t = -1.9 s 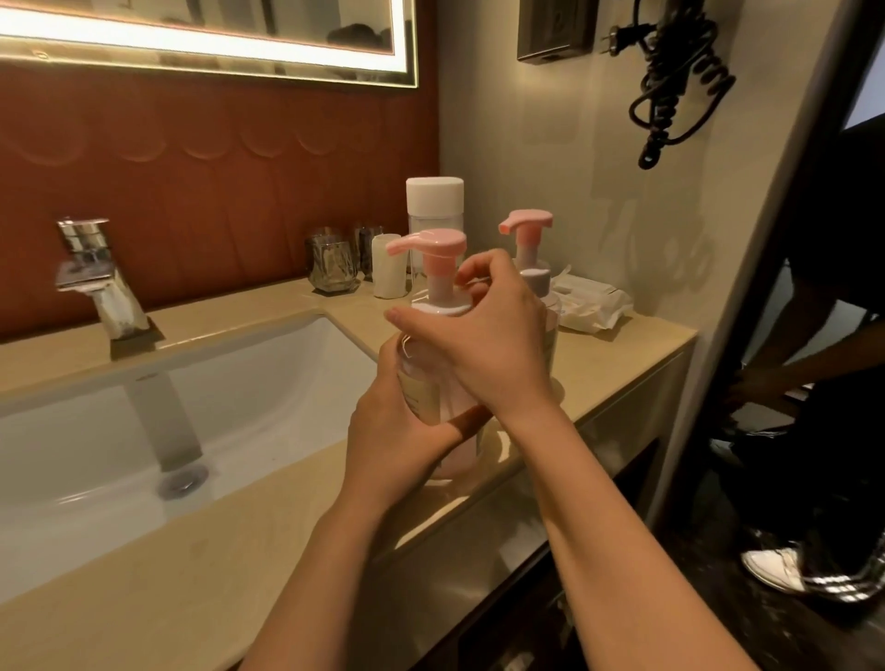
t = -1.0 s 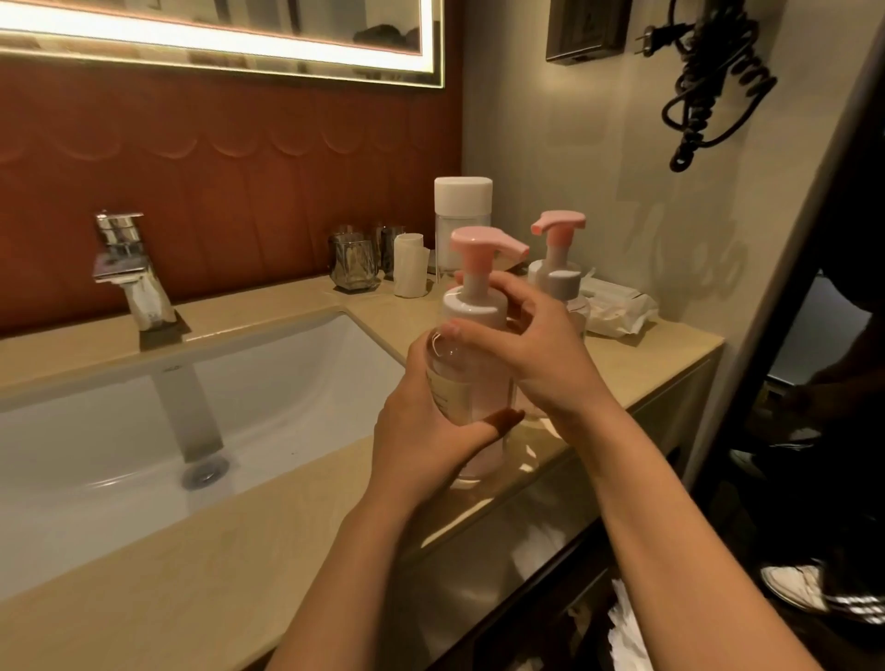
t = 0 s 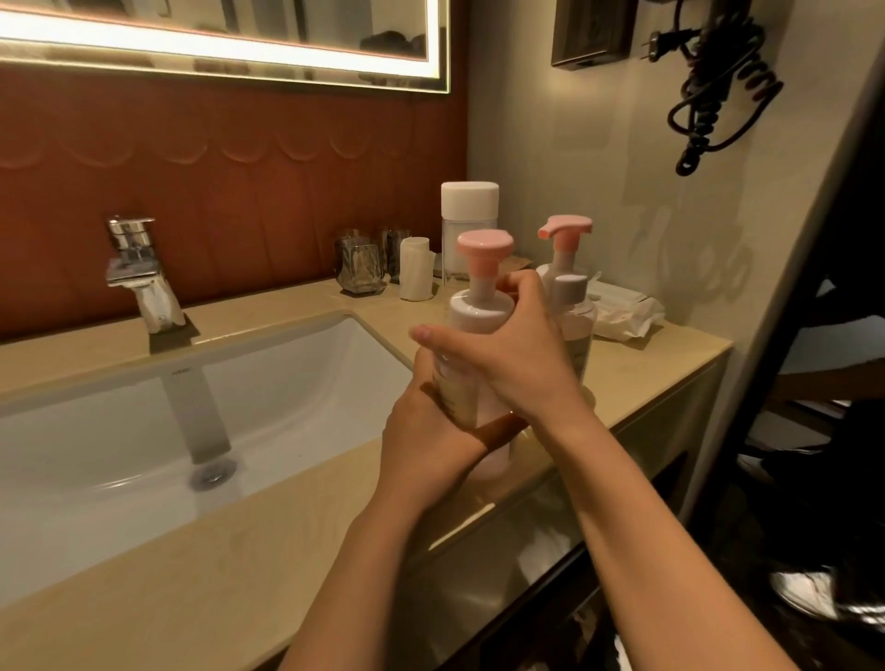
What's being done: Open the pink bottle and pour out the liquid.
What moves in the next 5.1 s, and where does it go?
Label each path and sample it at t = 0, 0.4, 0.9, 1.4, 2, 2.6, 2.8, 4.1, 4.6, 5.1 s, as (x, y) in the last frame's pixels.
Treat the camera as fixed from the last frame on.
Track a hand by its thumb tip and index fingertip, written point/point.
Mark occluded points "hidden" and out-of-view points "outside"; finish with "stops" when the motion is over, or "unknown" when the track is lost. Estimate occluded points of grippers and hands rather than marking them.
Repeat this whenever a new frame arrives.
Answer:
pink translucent bottle: (476, 401) (480, 403) (476, 406) (476, 404) (478, 392) (489, 375) (496, 367) (497, 361) (462, 302) (462, 302)
pink and white pump head: (483, 278) (477, 281) (479, 279) (475, 278) (513, 91) (674, 157) (689, 235) (611, 324) stops
pink translucent bottle: (574, 343) (574, 343) (574, 343) (574, 343) (574, 343) (574, 343) (574, 343) (574, 343) (569, 335) (526, 354)
pink and white pump head: (564, 257) (564, 257) (564, 257) (564, 257) (564, 257) (564, 257) (564, 257) (564, 257) (564, 268) (525, 268)
left hand: (550, 399)/(462, 340) (535, 414)/(460, 327) (538, 412)/(461, 328) (535, 409)/(458, 318) (539, 418)/(458, 320) (552, 397)/(466, 310) (555, 389)/(479, 310) (526, 406)/(446, 286) (492, 382)/(477, 342) (553, 399)/(487, 299)
right hand: (413, 322)/(482, 271) (453, 332)/(459, 281) (428, 319)/(475, 276) (437, 317)/(493, 231) (472, 119)/(523, 49) (640, 141)/(683, 149) (664, 231)/(694, 231) (549, 262)/(552, 242) (529, 304)/(561, 274) (485, 298)/(519, 276)

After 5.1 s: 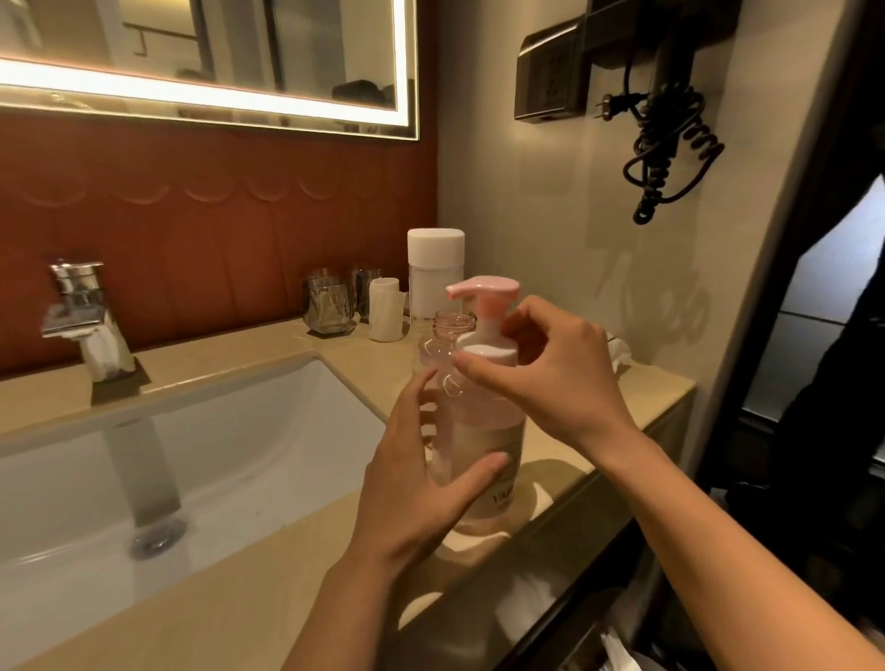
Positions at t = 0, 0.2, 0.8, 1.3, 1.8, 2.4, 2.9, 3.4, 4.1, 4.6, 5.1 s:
pink translucent bottle: (480, 443) (458, 459) stops
pink and white pump head: (488, 324) (450, 338) (462, 341) stops
left hand: (520, 461)/(451, 354) (515, 474)/(449, 382) (516, 480)/(456, 400) (517, 474)/(456, 387) (514, 475)/(454, 384) (504, 478)/(455, 386) (508, 474)/(456, 385) (508, 468)/(458, 400) (514, 472)/(459, 389) (504, 467)/(455, 392) (513, 468)/(458, 393)
right hand: (448, 354)/(483, 329) (400, 377)/(446, 335) (409, 386)/(439, 319) (419, 388)/(443, 310) (436, 384)/(455, 314) (422, 384)/(429, 330) (415, 370)/(449, 323) (389, 377)/(455, 323) (405, 377)/(465, 328) (385, 384)/(461, 311) (402, 385)/(450, 314)

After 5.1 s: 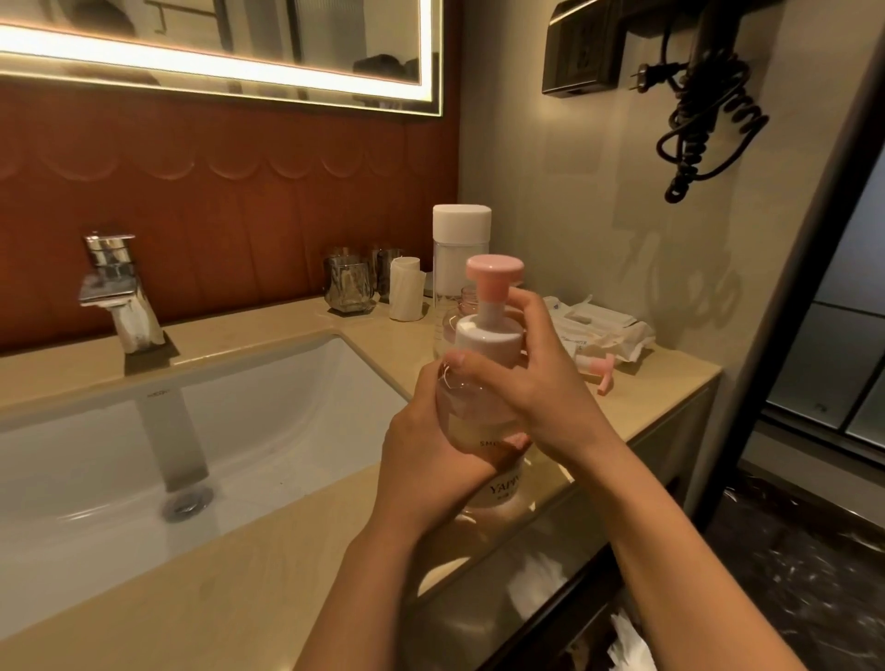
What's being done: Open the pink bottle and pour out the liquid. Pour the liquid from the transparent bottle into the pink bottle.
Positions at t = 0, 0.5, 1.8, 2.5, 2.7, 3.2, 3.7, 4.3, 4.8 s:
pink translucent bottle: (481, 427) (481, 431) (483, 419) (484, 423) (483, 424) (483, 421) (484, 421) (478, 413) (475, 407)
pink and white pump head: (491, 310) (528, 250) (692, 296) (591, 390) (578, 389) (586, 382) (570, 374) (542, 354) (532, 380)
left hand: (539, 443)/(485, 367) (536, 443)/(486, 362) (543, 447)/(483, 358) (541, 442)/(482, 360) (540, 444)/(483, 360) (541, 441)/(484, 360) (540, 444)/(483, 359) (544, 435)/(467, 346) (533, 441)/(463, 354)
right hand: (433, 355)/(479, 288) (471, 277)/(497, 265) (656, 307)/(693, 252) (555, 412)/(580, 359) (546, 407)/(554, 365) (566, 406)/(566, 364) (547, 385)/(556, 353) (517, 355)/(538, 336) (501, 204)/(517, 187)

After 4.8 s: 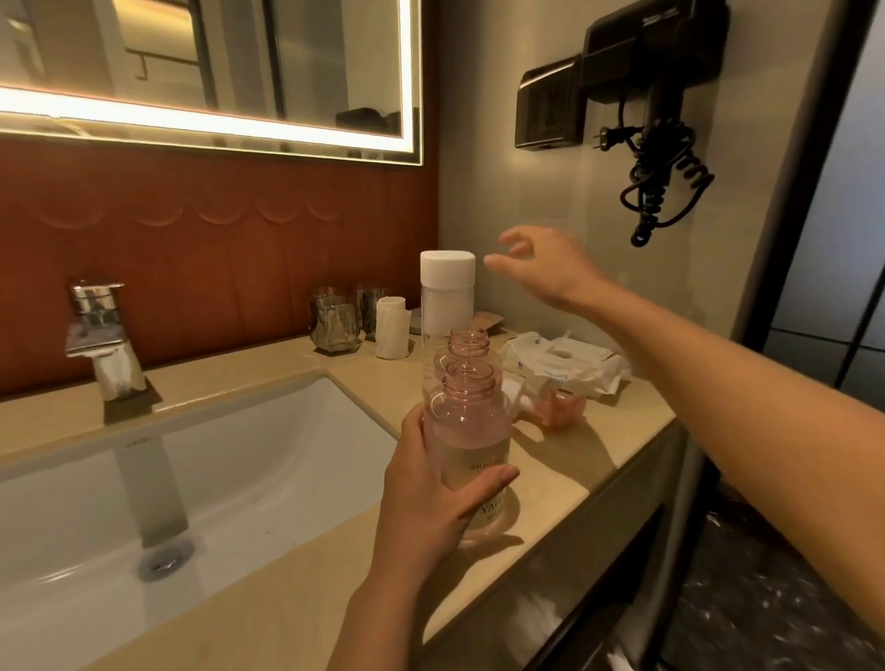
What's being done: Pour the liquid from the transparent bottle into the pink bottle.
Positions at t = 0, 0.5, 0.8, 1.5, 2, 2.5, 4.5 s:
tall transparent bottle: (447, 318) (445, 327) (422, 332) (369, 458) (362, 465) (356, 467) (363, 466)
white oval cap: (448, 268) (442, 267) (420, 236) (340, 314) (335, 331) (328, 330) (339, 322)
left hand: (527, 478)/(455, 394) (523, 464)/(430, 375) (435, 396)/(384, 362) (412, 445)/(326, 347) (424, 438)/(354, 391) (416, 453)/(359, 387) (421, 445)/(352, 381)
right hand: (484, 252)/(497, 234) (402, 279)/(438, 253) (376, 253)/(408, 225) (291, 347)/(297, 282) (232, 335)/(346, 315) (257, 347)/(277, 324) (272, 350)/(311, 308)

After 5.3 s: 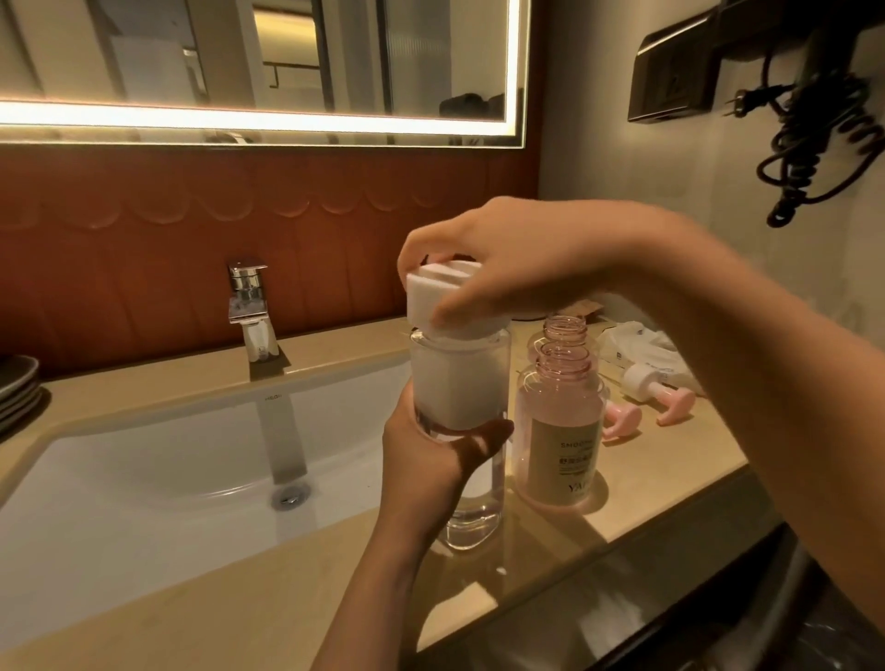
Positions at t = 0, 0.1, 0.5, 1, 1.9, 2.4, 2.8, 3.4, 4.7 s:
tall transparent bottle: (463, 432) (464, 432) (462, 431) (462, 429) (459, 421) (463, 418) (465, 420) (469, 413) (454, 372)
white oval cap: (454, 296) (456, 297) (443, 295) (449, 293) (720, 418) (725, 420) (717, 407) stops
left hand: (516, 421)/(458, 365) (515, 424)/(457, 365) (517, 420)/(457, 362) (518, 423)/(456, 362) (510, 435)/(454, 363) (515, 437)/(461, 371) (515, 438)/(462, 371) (523, 427)/(455, 349) (487, 417)/(480, 322)
right hand: (423, 318)/(391, 282) (438, 328)/(369, 276) (362, 301)/(414, 248) (393, 298)/(404, 247) (685, 425)/(711, 365) (697, 421)/(738, 388) (693, 394)/(737, 359) (509, 442)/(607, 351) (522, 470)/(594, 359)

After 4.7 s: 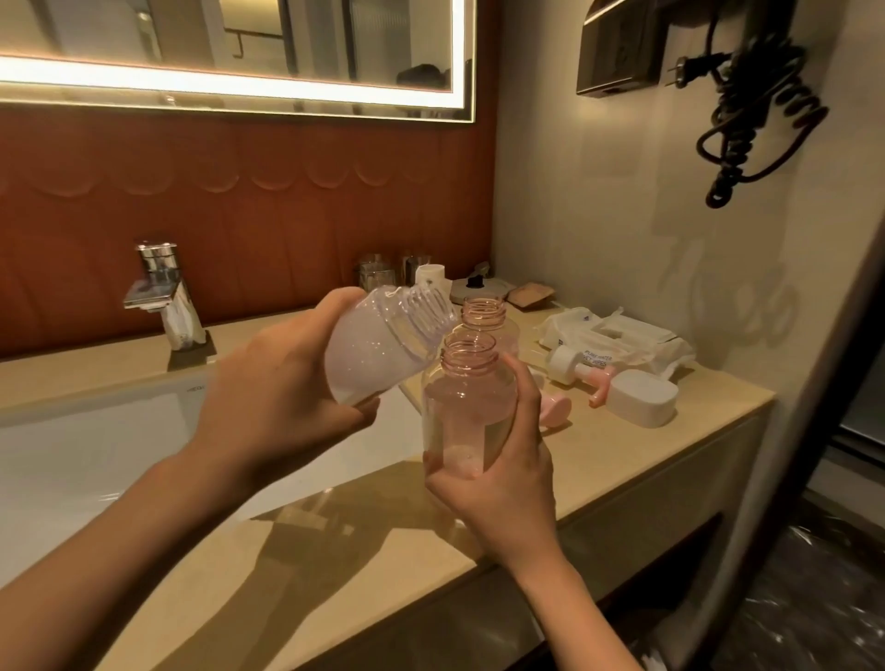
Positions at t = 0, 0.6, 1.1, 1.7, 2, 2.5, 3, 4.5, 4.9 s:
tall transparent bottle: (343, 362) (321, 354) (314, 339) stops
left hand: (381, 411)/(373, 306) (359, 399)/(369, 294) (347, 376)/(376, 273) (355, 370)/(378, 262) (355, 369)/(380, 262) (353, 367)/(379, 259) (357, 367)/(380, 258) (356, 360)/(384, 256) (353, 360)/(383, 256)
right hand: (419, 469)/(499, 348) (418, 467)/(494, 346) (419, 465)/(496, 348) (422, 463)/(498, 349) (422, 463)/(498, 351) (475, 416)/(496, 344) (481, 414)/(496, 347) stops

